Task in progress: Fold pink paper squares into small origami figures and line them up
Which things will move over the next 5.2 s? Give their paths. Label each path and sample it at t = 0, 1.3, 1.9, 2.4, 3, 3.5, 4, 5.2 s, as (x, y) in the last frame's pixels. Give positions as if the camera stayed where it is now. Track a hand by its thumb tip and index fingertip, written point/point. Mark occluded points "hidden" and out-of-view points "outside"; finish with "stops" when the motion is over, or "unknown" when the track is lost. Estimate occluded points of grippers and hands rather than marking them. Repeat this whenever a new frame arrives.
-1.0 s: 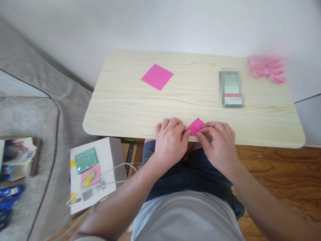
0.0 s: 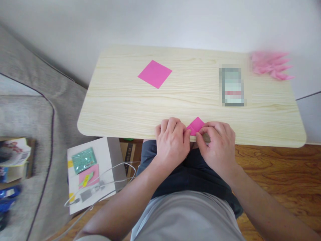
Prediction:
folded pink origami paper: (196, 126) (200, 129) (201, 134) (197, 131) (195, 128) stops
left hand: (189, 131)/(185, 134) (195, 134)/(195, 131) (193, 134)/(198, 132) (194, 133)/(195, 132) (194, 134)/(194, 135) (193, 134)/(194, 136) (195, 135)/(195, 135) (192, 135)/(195, 135)
right hand: (199, 134)/(200, 134) (199, 151)/(197, 136) (205, 145)/(205, 131) (205, 142)/(201, 139) (201, 132)/(202, 133) stops

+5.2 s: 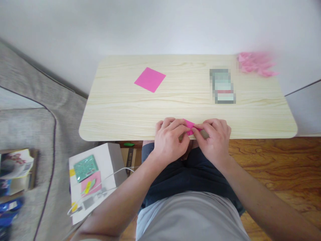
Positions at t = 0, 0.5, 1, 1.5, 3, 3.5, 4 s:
left hand: (187, 133)/(191, 132) (186, 134)/(190, 133) (188, 137)/(189, 135) (187, 131)/(192, 125) (188, 134)/(191, 126) (188, 133)/(191, 130) (190, 133)/(191, 130)

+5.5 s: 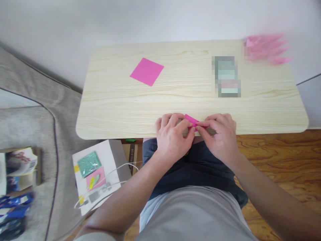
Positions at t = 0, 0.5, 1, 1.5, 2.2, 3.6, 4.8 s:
folded pink origami paper: (192, 121) (194, 122) (196, 124) (194, 131) (190, 133) stops
left hand: (194, 127)/(191, 127) (193, 128)/(191, 127) (194, 129)/(192, 128) (187, 128)/(194, 129) (189, 139)/(191, 135) (188, 138)/(186, 137) (186, 134)/(184, 135)
right hand: (198, 126)/(199, 126) (202, 133)/(200, 127) (206, 138)/(202, 131) (200, 142)/(197, 127) (197, 141)/(194, 136) (196, 136)/(196, 134) (201, 130)/(203, 130)

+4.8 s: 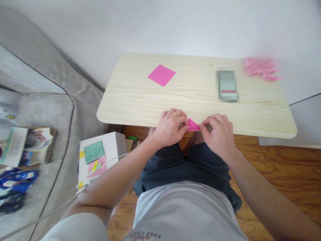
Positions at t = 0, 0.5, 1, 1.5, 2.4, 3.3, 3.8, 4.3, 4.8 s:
folded pink origami paper: (193, 126) (191, 125) (189, 126) (190, 126) (193, 117) (194, 116) (195, 115) (196, 115) (199, 114)
left hand: (188, 126)/(186, 128) (188, 127)/(186, 128) (183, 126)/(187, 128) (181, 130)/(187, 130) (191, 113)/(191, 114) (193, 113)/(195, 113) (195, 113)/(196, 111) (193, 113)/(196, 113) (193, 113)/(198, 114)
right hand: (201, 125)/(203, 126) (199, 133)/(197, 129) (197, 135)/(192, 129) (196, 134)/(189, 128) (201, 115)/(200, 113) (201, 114)/(201, 113) (202, 115)/(202, 113) (203, 114)/(204, 112) (207, 109)/(204, 111)

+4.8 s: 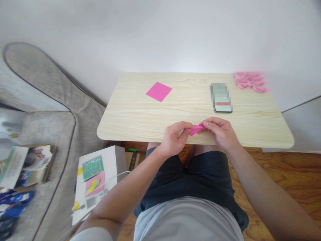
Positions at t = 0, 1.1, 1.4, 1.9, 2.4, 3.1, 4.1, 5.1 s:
folded pink origami paper: (196, 129) (192, 128) (192, 127) (193, 128) (191, 128) (188, 132) (189, 130) (193, 124)
left hand: (190, 129)/(194, 129) (195, 129)/(193, 126) (193, 128)/(191, 125) (193, 126)/(191, 125) (193, 126)/(191, 127) (191, 128)/(191, 129) (190, 129)/(190, 130) (192, 122)/(192, 120)
right hand: (203, 124)/(201, 126) (199, 128)/(199, 128) (200, 128)/(199, 128) (201, 126)/(200, 126) (197, 129)/(196, 129) (194, 132)/(192, 132) (198, 133)/(196, 135) (199, 124)/(194, 124)

